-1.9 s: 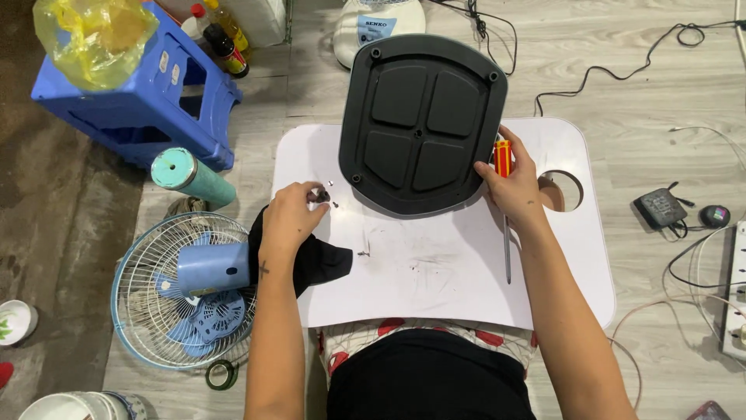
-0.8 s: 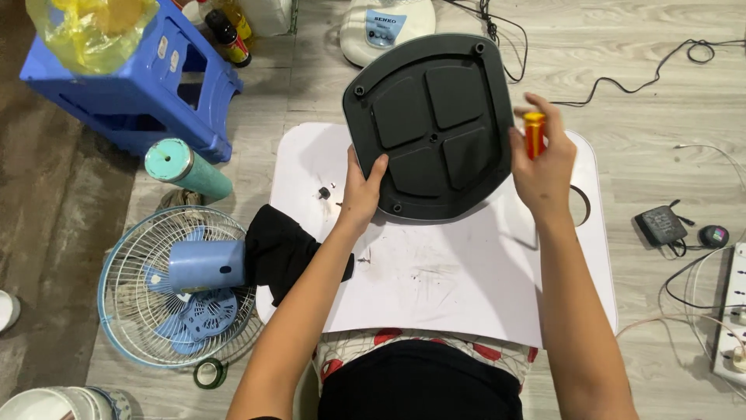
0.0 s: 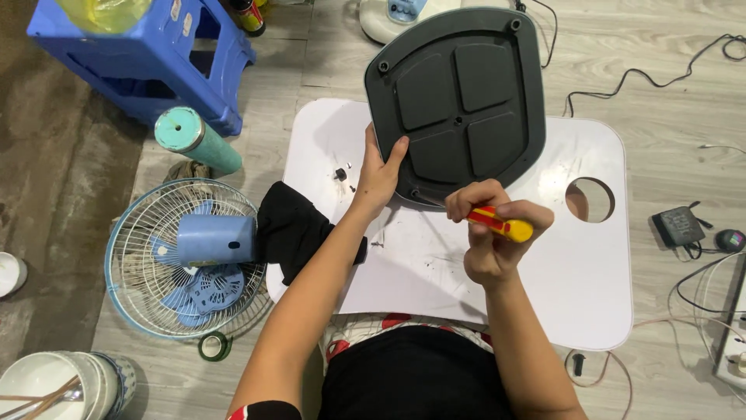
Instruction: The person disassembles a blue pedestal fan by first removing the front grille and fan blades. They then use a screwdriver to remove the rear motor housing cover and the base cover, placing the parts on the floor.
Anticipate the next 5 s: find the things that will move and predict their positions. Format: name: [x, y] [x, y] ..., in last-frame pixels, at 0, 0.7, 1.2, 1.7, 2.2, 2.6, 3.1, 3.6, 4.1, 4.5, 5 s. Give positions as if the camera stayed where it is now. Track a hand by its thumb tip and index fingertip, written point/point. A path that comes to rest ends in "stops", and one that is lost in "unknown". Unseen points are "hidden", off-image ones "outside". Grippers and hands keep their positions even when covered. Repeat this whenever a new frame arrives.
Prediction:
red and yellow screwdriver: [483, 217] [453, 237] [451, 246] [446, 224] [439, 229] [442, 232] [443, 236] [442, 214] [442, 218] [447, 209] [446, 206]
left hand: [406, 139]/[387, 116] [408, 137]/[384, 116] [415, 134]/[378, 107] [411, 134]/[377, 109] [409, 136]/[374, 111] [409, 137]/[376, 113] [408, 137]/[376, 115] [409, 133]/[375, 115] [408, 135]/[374, 117] [408, 133]/[374, 115] [407, 133]/[369, 111]
right hand: [480, 230]/[501, 210] [428, 243]/[461, 235] [428, 241]/[438, 235] [436, 237]/[449, 223] [423, 238]/[416, 232] [425, 245]/[408, 234] [438, 241]/[407, 239] [425, 231]/[415, 217] [426, 234]/[413, 218] [432, 222]/[429, 210] [428, 226]/[433, 206]

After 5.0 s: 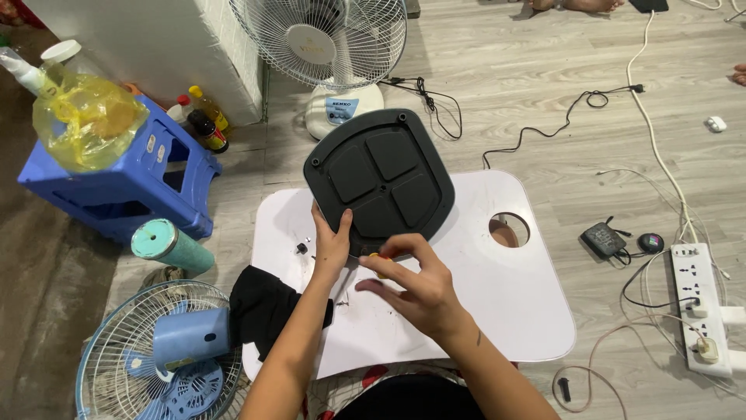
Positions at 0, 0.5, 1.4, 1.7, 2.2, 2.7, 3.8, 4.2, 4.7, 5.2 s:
red and yellow screwdriver: [374, 257] [390, 257] [369, 267] [373, 283] [374, 265] hidden hidden hidden hidden hidden
left hand: [349, 208]/[317, 196] [355, 243]/[363, 229] [364, 259]/[371, 249] [364, 261]/[371, 251] [370, 259]/[365, 251] [372, 260]/[364, 252] [376, 265]/[370, 246] [372, 260]/[366, 248] [378, 261]/[367, 247] [379, 258]/[364, 249]
right hand: [365, 276]/[362, 258] [380, 271]/[365, 252] [360, 290]/[352, 278] [368, 286]/[356, 273] [371, 277]/[354, 272] [383, 269]/[361, 259] [395, 248]/[385, 236] [393, 251]/[383, 241] stops

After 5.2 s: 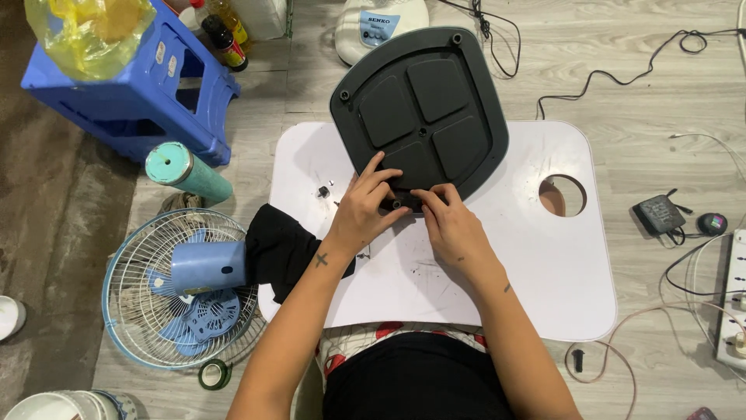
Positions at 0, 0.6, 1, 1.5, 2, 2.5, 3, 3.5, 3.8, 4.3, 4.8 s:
red and yellow screwdriver: hidden hidden hidden [428, 211] [431, 121] [356, 73] [347, 73] [347, 74] [355, 75] [340, 78] [352, 73]
small black rubber foot: [396, 204] [378, 190] [328, 202] [331, 204] hidden hidden hidden hidden hidden hidden hidden
left hand: [409, 210]/[393, 198] [383, 196]/[380, 186] [328, 212]/[330, 195] [359, 124]/[320, 85] [375, 131]/[335, 87] stops
right hand: [426, 208]/[415, 195] [425, 208]/[414, 195] [423, 209]/[411, 195] [426, 222]/[414, 193] [416, 133]/[442, 78] [340, 78]/[345, 46] [319, 82]/[332, 45] [322, 85]/[324, 42] [343, 83]/[338, 43] [309, 84]/[320, 40] [321, 79]/[333, 36]

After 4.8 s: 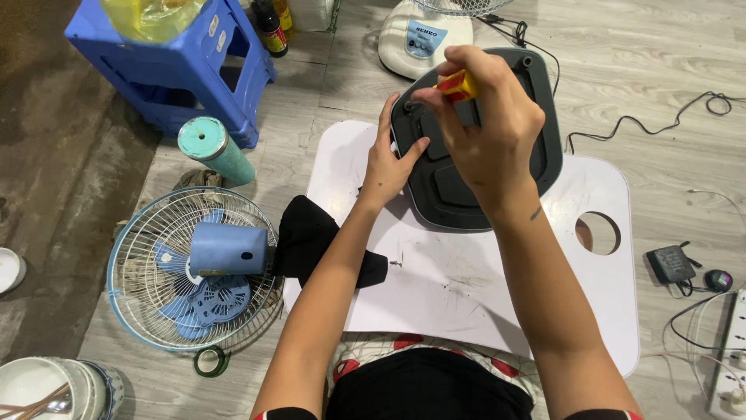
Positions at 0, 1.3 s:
red and yellow screwdriver: [451, 87] [435, 97]
right hand: [412, 87]/[448, 49] [399, 92]/[422, 53]

